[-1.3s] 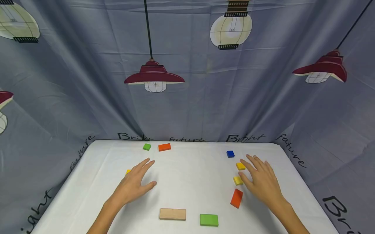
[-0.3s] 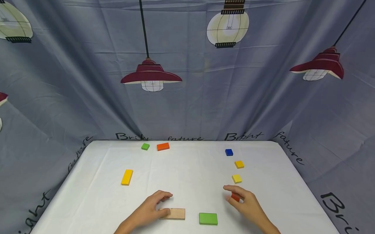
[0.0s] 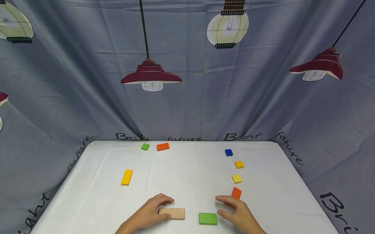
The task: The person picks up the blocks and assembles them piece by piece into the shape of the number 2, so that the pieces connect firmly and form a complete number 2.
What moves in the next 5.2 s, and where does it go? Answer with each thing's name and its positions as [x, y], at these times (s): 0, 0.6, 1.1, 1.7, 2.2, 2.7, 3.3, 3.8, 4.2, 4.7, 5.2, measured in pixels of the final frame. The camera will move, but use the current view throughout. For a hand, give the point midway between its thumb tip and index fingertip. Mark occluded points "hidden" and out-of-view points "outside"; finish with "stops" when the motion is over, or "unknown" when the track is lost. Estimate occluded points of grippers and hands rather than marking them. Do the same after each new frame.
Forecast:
long natural wood block: [172, 213] [172, 214] [172, 211] [175, 200] [176, 194] stops
green rectangular block: [208, 218] [208, 218] [208, 218] [208, 218] [208, 218] [208, 218] [207, 214] [204, 207] [200, 201] [197, 198] [196, 198]
left hand: [176, 210] [176, 216] [175, 213] [178, 202] [180, 196] stops
right hand: [219, 206] [212, 216] [210, 218] [210, 220] [210, 221] [210, 222] [208, 216] [205, 209] [202, 203] [200, 200] [199, 200]

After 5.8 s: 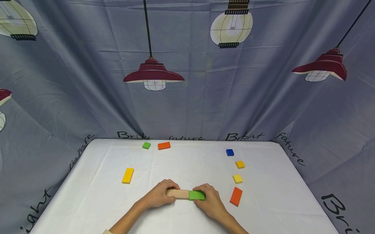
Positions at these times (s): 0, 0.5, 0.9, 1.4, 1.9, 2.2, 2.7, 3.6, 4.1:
yellow rectangular block: [128, 175] [128, 175] [128, 175] [128, 175] [128, 175] [128, 175] [128, 175] [128, 176] [136, 175]
left hand: [181, 196] [181, 196] [181, 196] [181, 194] [159, 179] [145, 171] [134, 173] [133, 176] [140, 175]

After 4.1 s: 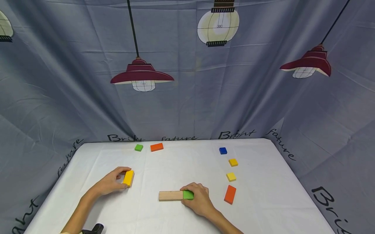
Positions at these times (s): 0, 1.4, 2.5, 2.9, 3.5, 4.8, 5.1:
yellow rectangular block: [128, 178] [172, 181] [176, 182] [177, 182] [179, 182] stops
left hand: [132, 179] [177, 182] [181, 184] [182, 183] [183, 183] [180, 193] [180, 194]

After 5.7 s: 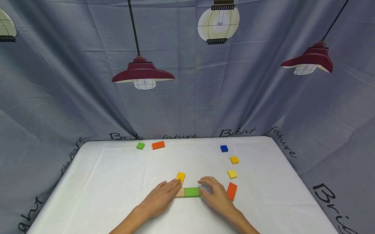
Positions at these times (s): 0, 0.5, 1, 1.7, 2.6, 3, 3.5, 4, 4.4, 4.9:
orange-red rectangular block: [231, 191] [231, 191] [231, 191] [231, 190] [213, 176] [201, 173] [190, 167] [186, 166] stops
right hand: [202, 188] [229, 187] [237, 194] [236, 193] [219, 177] [206, 174] [195, 168] [191, 167] stops

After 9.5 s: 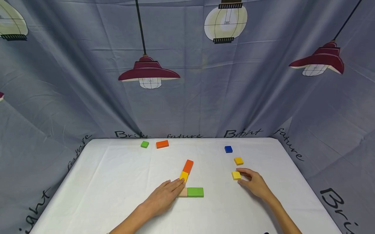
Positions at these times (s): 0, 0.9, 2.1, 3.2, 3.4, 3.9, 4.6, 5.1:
small pale yellow square block: [236, 175] [234, 173] [212, 157] [195, 157] [194, 157] [192, 157] stops
right hand: [242, 176] [240, 173] [217, 158] [199, 157] [199, 157] [196, 158] stops

